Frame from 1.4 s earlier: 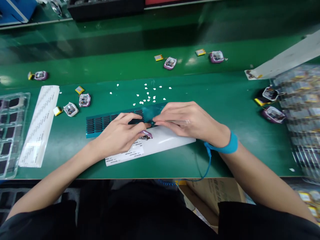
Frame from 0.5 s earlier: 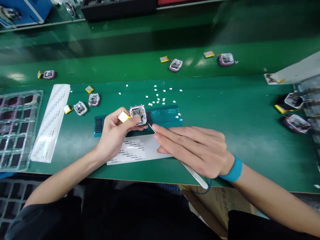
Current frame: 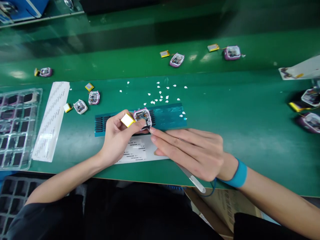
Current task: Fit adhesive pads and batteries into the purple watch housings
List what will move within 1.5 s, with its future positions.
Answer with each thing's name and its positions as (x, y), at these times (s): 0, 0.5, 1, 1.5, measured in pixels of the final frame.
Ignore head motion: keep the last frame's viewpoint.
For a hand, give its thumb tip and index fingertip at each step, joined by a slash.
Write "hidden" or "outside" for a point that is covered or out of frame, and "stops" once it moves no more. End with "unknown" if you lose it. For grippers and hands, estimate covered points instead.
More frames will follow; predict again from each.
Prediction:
metal tweezers: (184, 170) (190, 162) (183, 142) (184, 142)
purple watch housing with wired battery: (142, 119) (144, 118) (125, 60) (130, 46)
purple watch housing with wired battery: (177, 61) (177, 61) (177, 61) (179, 53)
left hand: (151, 122)/(133, 129) (152, 118)/(140, 120) (123, 74)/(118, 64) (167, 62)/(168, 57)
right hand: (158, 149)/(153, 140) (162, 144)/(155, 136) (163, 135)/(162, 125) (164, 132)/(161, 121)

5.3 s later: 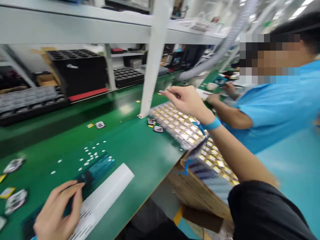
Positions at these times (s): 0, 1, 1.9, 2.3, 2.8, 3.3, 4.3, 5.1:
metal tweezers: hidden hidden (97, 190) (96, 193) (97, 181) (98, 188) stops
purple watch housing with wired battery: (100, 125) (51, 179) (64, 197) (67, 197) (60, 199) (69, 199) (67, 198) (70, 197)
left hand: (77, 199)/(81, 193) (64, 192)/(59, 177) (82, 193)/(80, 185) (81, 196)/(84, 183) (77, 189)/(82, 184) (84, 193)/(87, 188) (84, 192)/(78, 187) (86, 194)/(81, 189)
right hand: (162, 95)/(163, 101) (70, 165)/(68, 160) (83, 193)/(82, 187) (87, 190)/(83, 189) (88, 184)/(85, 184) (91, 181)/(83, 185) (94, 178)/(84, 182) (94, 177)/(87, 182)

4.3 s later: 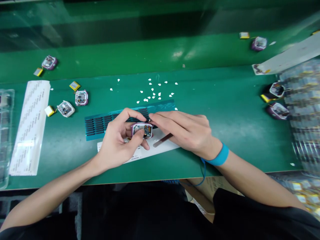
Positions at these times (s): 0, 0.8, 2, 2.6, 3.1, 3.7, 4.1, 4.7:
metal tweezers: (163, 139) (164, 139) (176, 130) (165, 124) (161, 124) (208, 100) (222, 102) (192, 107)
purple watch housing with wired battery: (142, 131) (144, 132) (147, 132) (135, 162) (134, 160) (158, 132) (147, 129) (154, 132)
left hand: (150, 131)/(144, 122) (152, 135)/(147, 126) (150, 132)/(152, 127) (129, 162)/(142, 151) (130, 161)/(141, 151) (167, 133)/(164, 123) (155, 129)/(157, 121) (160, 140)/(162, 121)
right hand: (161, 122)/(149, 119) (162, 120)/(149, 120) (153, 131)/(152, 129) (148, 129)/(149, 138) (146, 129)/(149, 138) (194, 94)/(178, 108) (182, 115)/(166, 99) (172, 110)/(166, 121)

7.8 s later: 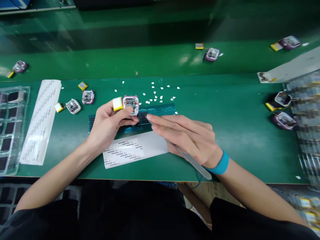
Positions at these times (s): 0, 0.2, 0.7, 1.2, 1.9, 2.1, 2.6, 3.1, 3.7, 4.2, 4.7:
metal tweezers: (184, 153) (179, 156) (176, 162) (171, 162) (177, 151) (178, 154) (173, 178) (164, 168) (166, 135) (162, 148) (162, 151)
purple watch housing with wired battery: (131, 105) (131, 110) (133, 114) (133, 114) (127, 106) (125, 96) (108, 65) stops
purple watch housing with wired battery: (212, 55) (212, 55) (212, 55) (212, 55) (212, 55) (212, 55) (212, 55) (217, 55) hidden (141, 128) (140, 129)
left hand: (136, 108)/(130, 110) (136, 112)/(125, 117) (139, 116)/(129, 121) (141, 115)/(130, 121) (141, 112)/(131, 107) (132, 97)/(124, 90) (176, 50)/(178, 46) (178, 70)/(180, 65) (154, 127)/(155, 114) (145, 131)/(155, 117) (143, 132)/(153, 119)
right hand: (162, 133)/(147, 133) (158, 136)/(146, 134) (156, 140)/(145, 140) (155, 142)/(144, 136) (160, 132)/(149, 129) (161, 134)/(150, 131) (158, 157)/(153, 151) (152, 149)/(150, 141) (162, 123)/(152, 117) (158, 127)/(150, 123) (159, 130)/(148, 127)

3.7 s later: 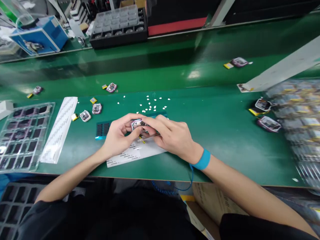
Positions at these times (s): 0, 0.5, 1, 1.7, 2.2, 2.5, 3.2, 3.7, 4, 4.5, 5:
metal tweezers: (155, 135) (153, 146) (153, 148) (161, 140) (170, 133) (169, 134) (168, 134) (167, 132) (158, 141) (160, 139) (154, 138)
purple watch housing with wired battery: (138, 125) (131, 125) (130, 127) (129, 125) (131, 127) (131, 127) (130, 126) (130, 127) (127, 125) (130, 129) (129, 127)
left hand: (145, 128)/(146, 118) (139, 132)/(146, 121) (138, 134)/(145, 123) (138, 132)/(143, 123) (141, 133)/(145, 126) (140, 133)/(145, 126) (140, 132)/(144, 126) (139, 131)/(144, 128) (141, 126)/(143, 125) (142, 131)/(144, 130) (141, 130)/(140, 127)
right hand: (151, 125)/(144, 121) (150, 129)/(143, 126) (151, 132)/(142, 129) unknown

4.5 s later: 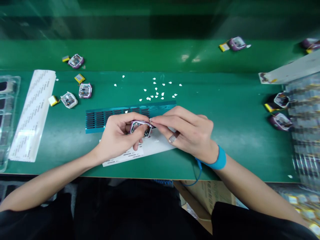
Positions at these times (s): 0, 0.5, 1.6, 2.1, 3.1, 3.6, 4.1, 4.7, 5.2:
metal tweezers: (173, 138) (164, 135) (181, 129) (170, 117) (182, 105) (194, 105) (189, 105) (233, 124) (169, 104)
purple watch housing with wired battery: (141, 129) (141, 127) (145, 128) (122, 155) (126, 143) (155, 125) (153, 126) (140, 109) (145, 119)
left hand: (149, 126)/(152, 124) (147, 125)/(146, 120) (151, 134)/(149, 127) (124, 157)/(130, 155) (130, 143)/(131, 137) (160, 137)/(161, 117) (158, 137)/(160, 117) (144, 111)/(146, 103) (142, 120)/(149, 118)
right hand: (158, 122)/(151, 122) (165, 117)/(150, 109) (152, 128)/(149, 126) (157, 119)/(150, 124) (172, 100)/(159, 112) (179, 102)/(166, 119) (173, 103)/(163, 118) (199, 118)/(170, 118) (161, 104)/(157, 117)

